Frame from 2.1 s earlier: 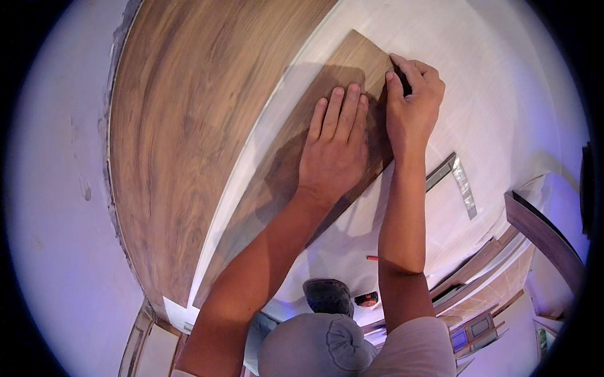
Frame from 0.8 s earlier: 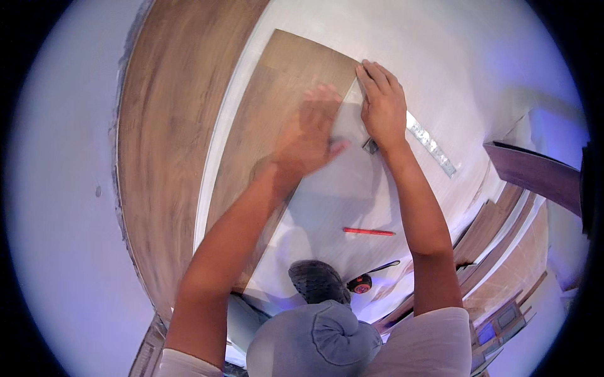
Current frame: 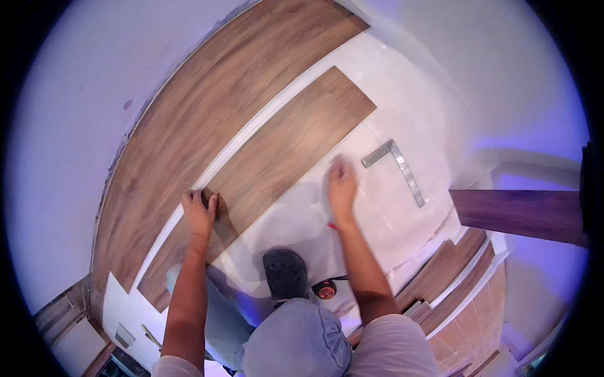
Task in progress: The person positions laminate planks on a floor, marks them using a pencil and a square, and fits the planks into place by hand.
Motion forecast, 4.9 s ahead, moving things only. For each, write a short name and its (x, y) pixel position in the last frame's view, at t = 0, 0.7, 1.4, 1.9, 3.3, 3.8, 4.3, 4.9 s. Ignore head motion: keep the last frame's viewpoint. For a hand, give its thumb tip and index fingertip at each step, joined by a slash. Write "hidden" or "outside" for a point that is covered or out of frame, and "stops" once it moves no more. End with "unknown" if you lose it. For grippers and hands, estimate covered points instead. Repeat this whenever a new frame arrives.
wood-look laminate plank: (262, 168) (269, 162) (248, 185) (245, 186) (280, 165) (291, 158) stops
left hand: (216, 196)/(201, 190) (212, 181)/(201, 190) (191, 287)/(198, 284) (191, 282)/(192, 279) (207, 265)/(211, 261) (213, 256)/(217, 253) stops
right hand: (336, 166)/(341, 157) (302, 173)/(302, 173) (310, 152)/(311, 157) (314, 148)/(313, 154) (351, 118)/(349, 123) (361, 109)/(360, 118) stops

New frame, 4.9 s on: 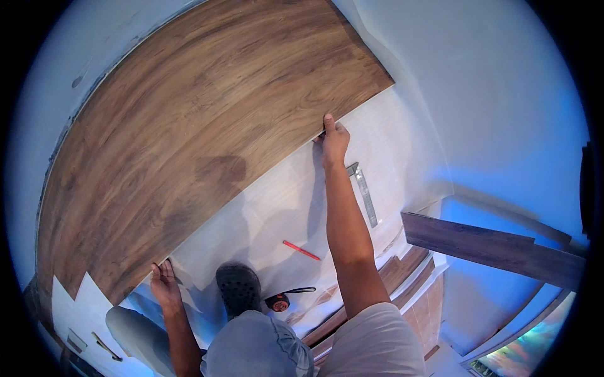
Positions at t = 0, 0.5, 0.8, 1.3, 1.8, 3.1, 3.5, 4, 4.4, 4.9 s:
wood-look laminate plank: (238, 162) (238, 163) (249, 158) (243, 159) (209, 175) (211, 164) stops
left hand: (153, 267)/(156, 262) (153, 265)/(156, 260) (153, 265)/(157, 260) (155, 264)/(159, 270) (146, 267)/(156, 273) (177, 155)/(168, 134) (178, 161)/(169, 139) (181, 166)/(172, 144) (182, 167)/(175, 148) (187, 165)/(179, 143)
right hand: (328, 113)/(320, 124) (345, 107)/(338, 118) (384, 86)/(380, 93) (383, 82)/(381, 95) (348, 107)/(354, 114) (207, 104)/(200, 74) (280, 130)/(250, 113) (214, 103)/(185, 90) (160, 146)/(135, 125) (167, 128)/(146, 106)

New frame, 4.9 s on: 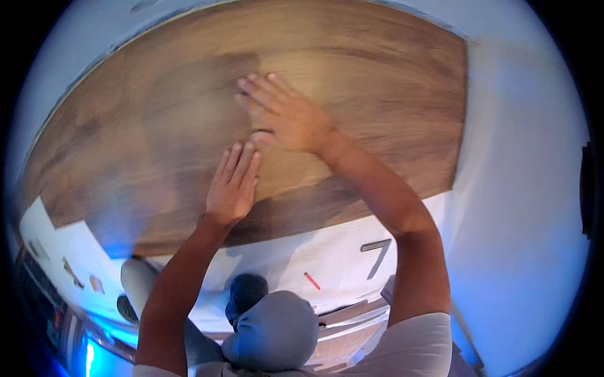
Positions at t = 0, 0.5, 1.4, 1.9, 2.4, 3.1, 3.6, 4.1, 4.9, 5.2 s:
red carpenter pencil: (312, 281) (312, 281) (303, 271) (360, 246) (310, 278) (310, 278) (310, 278) (309, 279) (378, 251) (368, 266)
metal try square: (384, 251) (384, 251) (384, 251) (384, 251) (384, 251) (384, 251) (384, 251) (384, 251) (380, 233) (366, 248)
left hand: (250, 176)/(252, 151) (245, 174)/(248, 148) (224, 208)/(238, 192) (106, 218)/(102, 220) (111, 216)/(99, 222) (117, 220)/(103, 228) (126, 197)/(112, 203) (103, 227)/(98, 221) (133, 298)/(128, 292) (131, 304)/(128, 300)
right hand: (250, 138)/(234, 97) (259, 122)/(261, 78) (299, 268)/(307, 262) (355, 243)/(360, 239) (217, 239)/(198, 221) (154, 167)/(136, 143) (350, 260)/(359, 252) (313, 264)/(314, 254) (378, 238)/(385, 235) (373, 244)/(381, 244)

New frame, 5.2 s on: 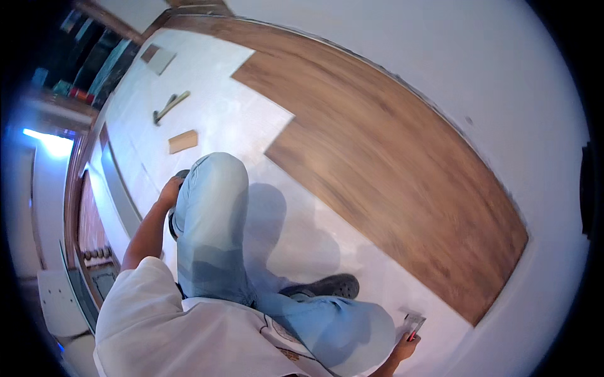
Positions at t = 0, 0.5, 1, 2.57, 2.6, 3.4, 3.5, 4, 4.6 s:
red carpenter pencil: (412, 336) (407, 232) (260, 108) (212, 41) (211, 42) (201, 30) (199, 30) (201, 33) (188, 45)
metal try square: (416, 323) (407, 216) (261, 110) hidden hidden hidden hidden hidden (213, 67)
left hand: (191, 185)/(192, 180) (179, 144)/(180, 137) (180, 108)/(178, 101) (189, 59)/(187, 55) (188, 54)/(186, 49) (187, 42)/(186, 40) stops
right hand: (412, 331)/(415, 335) (413, 237)/(422, 232) (274, 120)/(285, 115) (225, 53)/(225, 48) (224, 53)/(224, 48) (211, 40)/(212, 38) (210, 39)/(211, 37) (212, 42)/(213, 40) (199, 57)/(204, 51)

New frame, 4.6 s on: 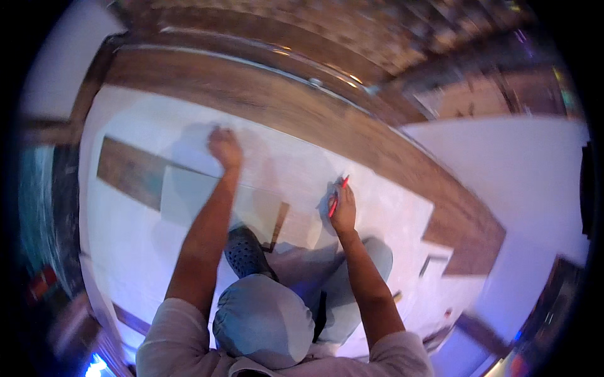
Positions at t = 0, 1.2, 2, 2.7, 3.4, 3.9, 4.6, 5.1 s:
red carpenter pencil: (338, 196) (370, 181) (369, 182) (368, 182) (376, 186) (402, 219) (391, 179) (389, 177)
long wood-look laminate plank: (247, 92) (258, 98) (261, 99) (261, 98) (280, 103) (263, 147) (255, 161) (307, 174)
left hand: (222, 128)/(212, 124) (189, 83)/(202, 82) (207, 98)/(208, 99) (212, 103)/(211, 101) (201, 100)/(199, 95) (207, 145)/(203, 136) (203, 153)/(203, 156) (375, 149)/(385, 136)
right hand: (328, 196)/(334, 181) (364, 177)/(375, 169) (362, 179)/(375, 168) (361, 180)/(374, 169) (370, 183)/(383, 172) (401, 210)/(400, 211) (380, 180)/(390, 165) (377, 178)/(387, 165)

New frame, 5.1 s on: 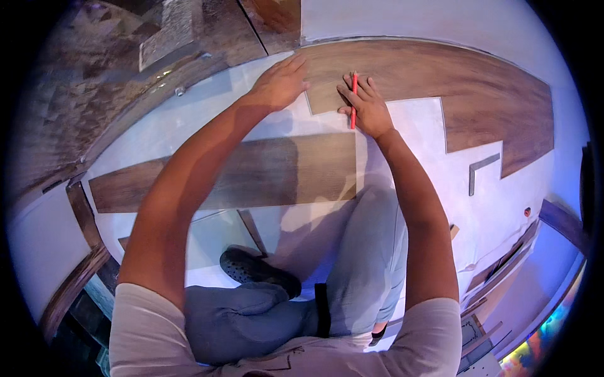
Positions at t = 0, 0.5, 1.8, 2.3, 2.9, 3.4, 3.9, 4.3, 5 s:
red carpenter pencil: (354, 100) (363, 105) (493, 156) (496, 182) (492, 182) (488, 184) (497, 189) (509, 183) (510, 181)
left hand: (306, 84)/(307, 60) (318, 87)/(316, 61) (292, 98)/(299, 77) (288, 97)/(283, 85) (485, 101)/(492, 96) (478, 100)/(485, 97) (478, 100)/(483, 95) (476, 99)/(479, 94) (488, 91)/(493, 83)
right hand: (339, 111)/(340, 87) (345, 112)/(353, 92) (491, 150)/(497, 151) (495, 175)/(501, 178) (490, 174)/(496, 178) (486, 176)/(492, 180) (493, 181)/(499, 180) (506, 175)/(511, 174) (508, 175)/(512, 173)

